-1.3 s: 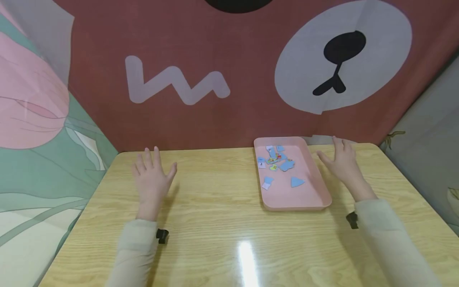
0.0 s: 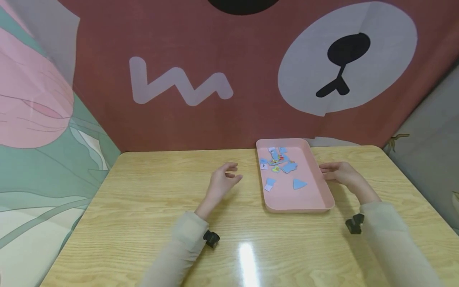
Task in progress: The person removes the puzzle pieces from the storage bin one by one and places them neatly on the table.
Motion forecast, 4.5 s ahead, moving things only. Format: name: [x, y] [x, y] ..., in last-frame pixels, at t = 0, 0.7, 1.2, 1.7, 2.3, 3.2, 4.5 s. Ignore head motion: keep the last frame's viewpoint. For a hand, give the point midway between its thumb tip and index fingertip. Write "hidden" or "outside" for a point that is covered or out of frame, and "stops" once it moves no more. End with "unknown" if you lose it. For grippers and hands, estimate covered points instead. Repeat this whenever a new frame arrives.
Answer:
pink plastic tray: [293, 175] [291, 176] [284, 177] [276, 179] [270, 180] stops
blue triangular puzzle piece: [298, 184] [298, 184] [298, 184] [298, 184] [298, 184] [275, 189] [237, 153]
left hand: [242, 170] [267, 173] [277, 181] [278, 185] [277, 188] [278, 190] [239, 153]
right hand: [322, 171] [320, 173] [313, 174] [306, 176] [299, 176] stops

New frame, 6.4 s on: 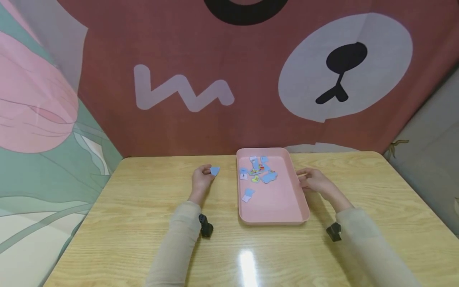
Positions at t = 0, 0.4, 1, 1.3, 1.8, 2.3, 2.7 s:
left hand: [214, 171] [214, 171] [216, 167] [230, 164] [252, 171] [257, 180] [255, 185]

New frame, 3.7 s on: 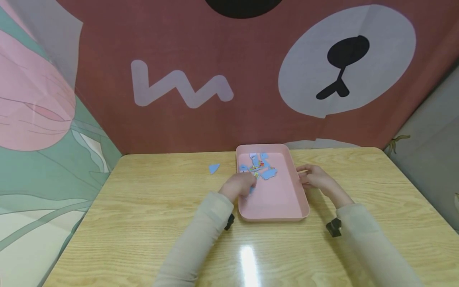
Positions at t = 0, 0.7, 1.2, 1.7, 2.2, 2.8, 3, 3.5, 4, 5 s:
blue and pink puzzle piece: [250, 191] [252, 192] [253, 188] [243, 173] [228, 163] [210, 160] [207, 161] [202, 165] stops
left hand: [251, 191] [254, 193] [258, 186] [246, 171] [230, 159] [210, 157] [207, 159] [202, 162] [199, 164] [199, 167]

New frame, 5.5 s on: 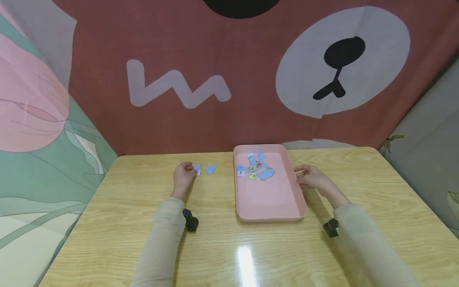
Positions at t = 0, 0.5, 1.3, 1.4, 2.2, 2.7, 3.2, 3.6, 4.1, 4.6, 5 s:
left hand: [195, 167] [203, 163] [249, 159] [251, 160] [266, 168] [266, 170] [266, 174] [267, 175] [267, 174] [270, 172] [269, 165]

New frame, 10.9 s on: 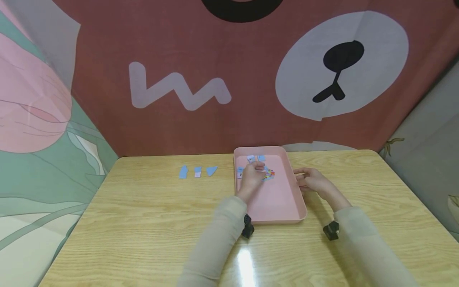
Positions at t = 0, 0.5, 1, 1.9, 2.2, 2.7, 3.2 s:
multicolored patterned puzzle piece: [268, 175] [268, 175] [268, 175] [270, 178] [270, 178] [269, 179] [257, 167]
left hand: [267, 169] [264, 172] [266, 175] [269, 179] [270, 179] [269, 180] [257, 164]

